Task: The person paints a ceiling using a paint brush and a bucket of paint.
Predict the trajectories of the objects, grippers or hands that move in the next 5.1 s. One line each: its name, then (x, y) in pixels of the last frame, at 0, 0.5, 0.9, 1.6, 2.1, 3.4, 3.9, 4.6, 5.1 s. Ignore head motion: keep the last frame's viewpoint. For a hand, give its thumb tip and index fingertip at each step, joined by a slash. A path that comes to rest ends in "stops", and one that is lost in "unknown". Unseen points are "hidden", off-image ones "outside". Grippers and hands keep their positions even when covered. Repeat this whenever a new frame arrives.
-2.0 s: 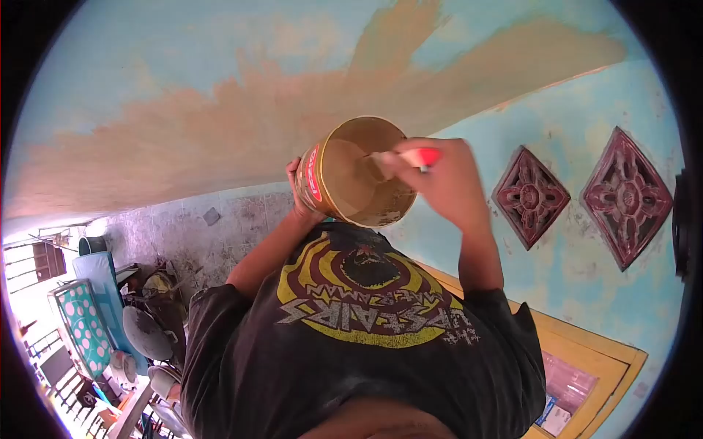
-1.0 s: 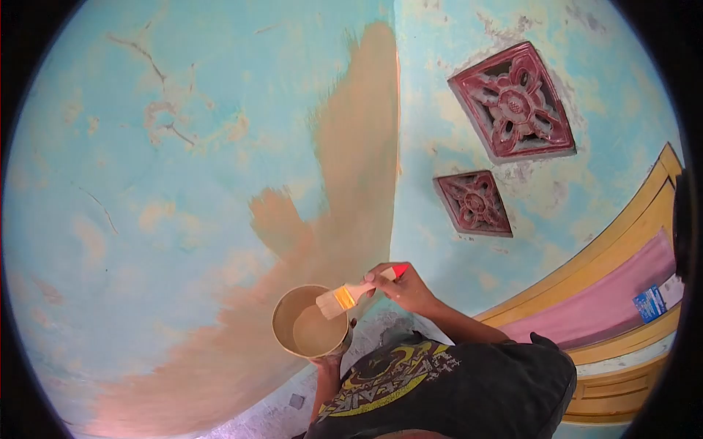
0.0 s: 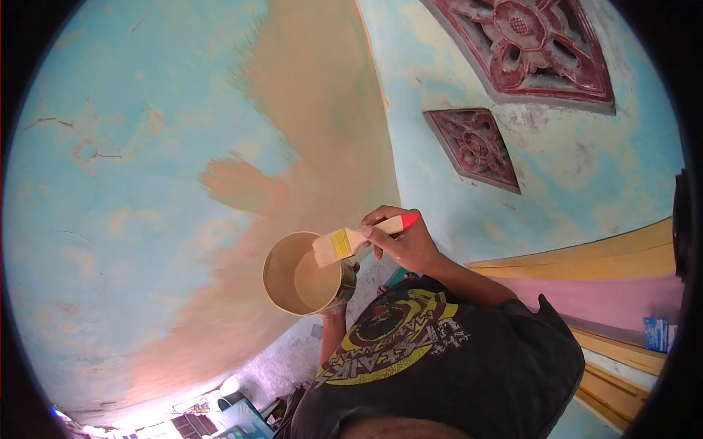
paint bucket: (308, 273) (311, 275) (286, 267) (259, 301) (258, 294) (256, 298) (235, 304) (232, 311) (236, 312)
red-tipped paint brush: (361, 236) (367, 234) (352, 187) (252, 125) (296, 160) (321, 196) (254, 111) (248, 157) (286, 204)
left hand: (302, 282)/(319, 254) (314, 283)/(320, 254) (272, 277)/(290, 241) (250, 308)/(264, 276) (248, 303)/(262, 271) (247, 306)/(258, 276) (231, 314)/(237, 276) (228, 322)/(234, 282) (230, 317)/(238, 282)
right hand: (364, 229)/(364, 230) (372, 224)/(371, 227) (357, 184)/(361, 186) (251, 126)/(267, 131) (299, 154)/(306, 160) (320, 191)/(327, 195) (216, 111)/(231, 113) (238, 150)/(250, 154) (286, 208)/(292, 209)

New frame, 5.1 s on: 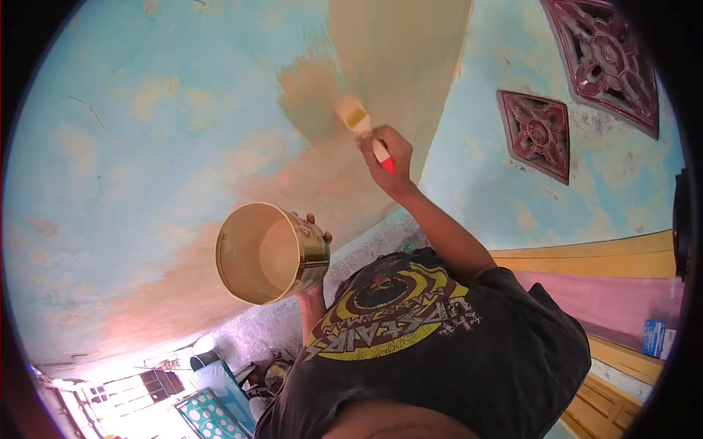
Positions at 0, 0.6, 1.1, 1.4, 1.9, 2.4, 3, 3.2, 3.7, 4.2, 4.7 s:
paint bucket: (270, 254) (272, 245) (272, 242) (271, 242) (271, 240) (274, 238) (277, 236) (285, 227) (307, 205) (318, 198) (324, 203)
red-tipped paint brush: (366, 133) (362, 126) (363, 137) (353, 90) (346, 44) (413, 35) (418, 11) (407, 83) (445, 11) (466, 14) (443, 119)
right hand: (364, 137)/(372, 139) (360, 135)/(366, 132) (357, 136)/(371, 137) (348, 93)/(366, 98) (333, 38)/(357, 48) (410, 35)/(425, 50) (415, 7)/(430, 22) (405, 78)/(417, 88) (442, 6)/(457, 20) (462, 11)/(473, 23) (443, 116)/(449, 121)

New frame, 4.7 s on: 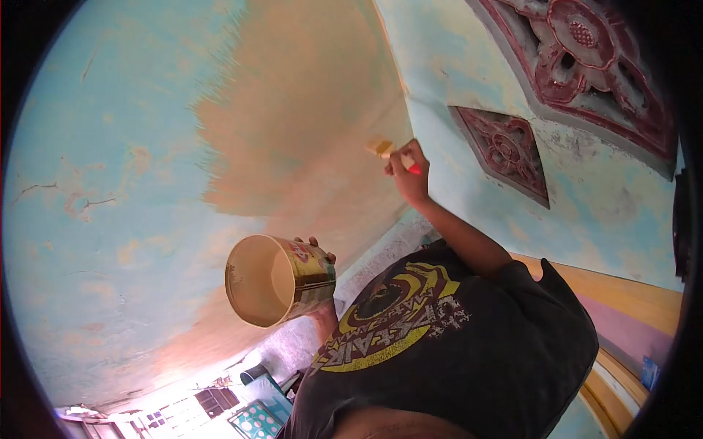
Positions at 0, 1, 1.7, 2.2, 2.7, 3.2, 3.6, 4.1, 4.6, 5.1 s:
paint bucket: (278, 280) (297, 277) (287, 289) (264, 303) (257, 317) (273, 293) (294, 264) (296, 271) (282, 262) (283, 254)
red-tipped paint brush: (393, 157) (403, 41) (439, 178) (378, 123) (325, 180) (282, 225) (250, 299) (268, 289) (266, 258) (292, 234)
left hand: (275, 282)/(282, 244) (291, 287)/(297, 242) (285, 286)/(290, 250) (262, 305)/(268, 274) (253, 322)/(260, 289) (264, 303)/(270, 276) (270, 290)/(277, 263) (272, 297)/(279, 270) (263, 293)/(264, 268) (262, 281)/(269, 255)
right hand: (393, 153)/(400, 157) (398, 34)/(413, 47) (440, 172)/(446, 176) (376, 118)/(383, 118) (319, 178)/(326, 176) (284, 223)/(290, 212) (251, 305)/(252, 296) (268, 292)/(269, 285) (264, 255)/(269, 250) (294, 227)/(302, 226)

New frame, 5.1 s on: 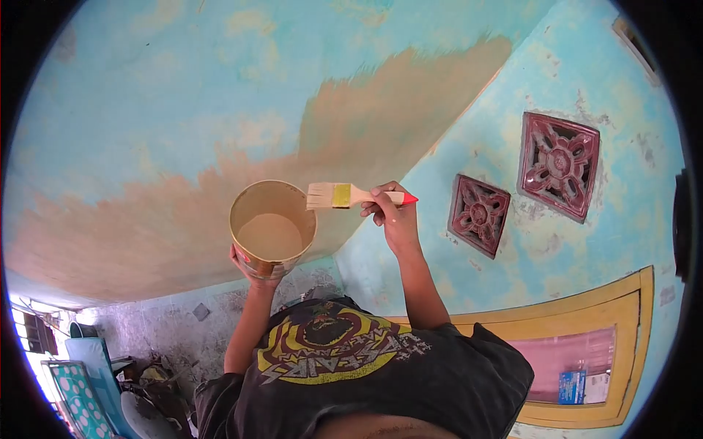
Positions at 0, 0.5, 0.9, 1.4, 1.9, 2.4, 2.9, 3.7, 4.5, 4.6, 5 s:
paint bucket: (274, 225) (270, 232) (252, 240) (242, 243) (244, 242) (244, 244) (251, 241) (240, 247) (234, 247) (235, 245) (239, 239)
red-tipped paint brush: (360, 196) (405, 90) (324, 151) (391, 45) (332, 136) (318, 185) (388, 65) (337, 103) (328, 148) (330, 152) (421, 24)
left hand: (232, 241)/(255, 218) (230, 248)/(253, 224) (216, 264)/(235, 237) (210, 270)/(229, 241) (209, 269)/(227, 243) (211, 270)/(223, 247) (213, 267)/(229, 240) (207, 272)/(224, 244) (205, 270)/(222, 243) (206, 266)/(225, 240) (209, 261)/(228, 235)
right hand: (373, 191)/(374, 195) (415, 96)/(421, 103) (325, 159)/(333, 161) (381, 57)/(388, 65) (337, 147)/(338, 147) (324, 192)/(325, 192) (389, 81)/(393, 76) (344, 123)/(342, 119) (336, 163)/(330, 158) (342, 165)/(335, 161) (425, 41)/(423, 28)

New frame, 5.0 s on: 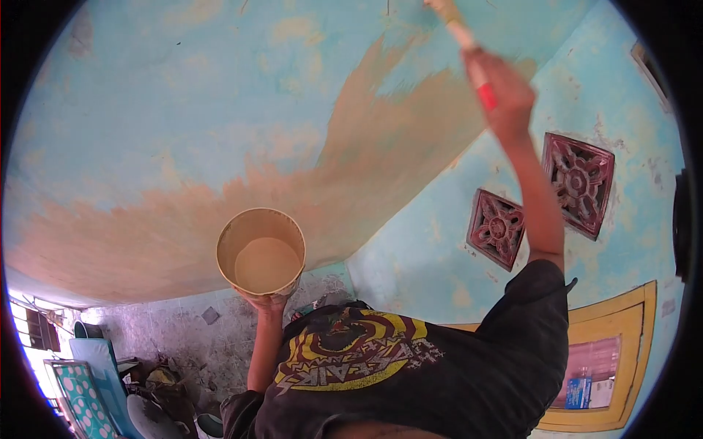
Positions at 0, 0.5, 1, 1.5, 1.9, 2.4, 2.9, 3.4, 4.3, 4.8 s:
paint bucket: (261, 252) (262, 252) (262, 251) (257, 251) (254, 254) (260, 259) (256, 266) (254, 263) (286, 240) (300, 238)
red-tipped paint brush: (466, 46) (447, 73) (435, 97) (395, 145) (422, 116) (372, 162) (408, 119) (425, 112) (417, 137) (409, 159)
left hand: (230, 275)/(249, 247) (232, 272)/(252, 244) (235, 271)/(259, 238) (231, 274)/(256, 238) (234, 276)/(253, 240) (233, 276)/(262, 245) (259, 284)/(262, 253) (261, 281)/(264, 249) (265, 255)/(291, 226) (283, 248)/(312, 217)
right hand: (468, 64)/(468, 52) (456, 88)/(455, 79) (437, 116)/(438, 107) (405, 163)/(402, 157) (423, 138)/(426, 126) (379, 175)/(376, 168) (409, 143)/(410, 131) (424, 131)/(427, 126) (417, 141)/(416, 143) (413, 157)/(412, 159)

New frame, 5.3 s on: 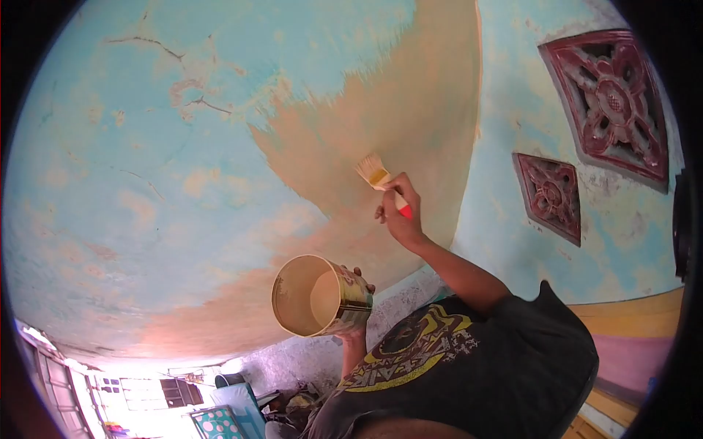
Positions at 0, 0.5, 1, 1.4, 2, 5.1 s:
paint bucket: (320, 296) (323, 299) (323, 308) (320, 305) (296, 327) hidden
red-tipped paint brush: (386, 187) (362, 205) (390, 187) (385, 134) (340, 208) (445, 135)
left hand: (308, 309)/(327, 273) (313, 310)/(329, 272) (313, 321)/(326, 284) (309, 315)/(325, 279) (289, 336)/(301, 303) unknown
right hand: (388, 184)/(391, 191) (361, 207)/(362, 208) (388, 186)/(390, 187) (383, 138)/(388, 141) (342, 216)/(346, 215) (451, 130)/(450, 139)

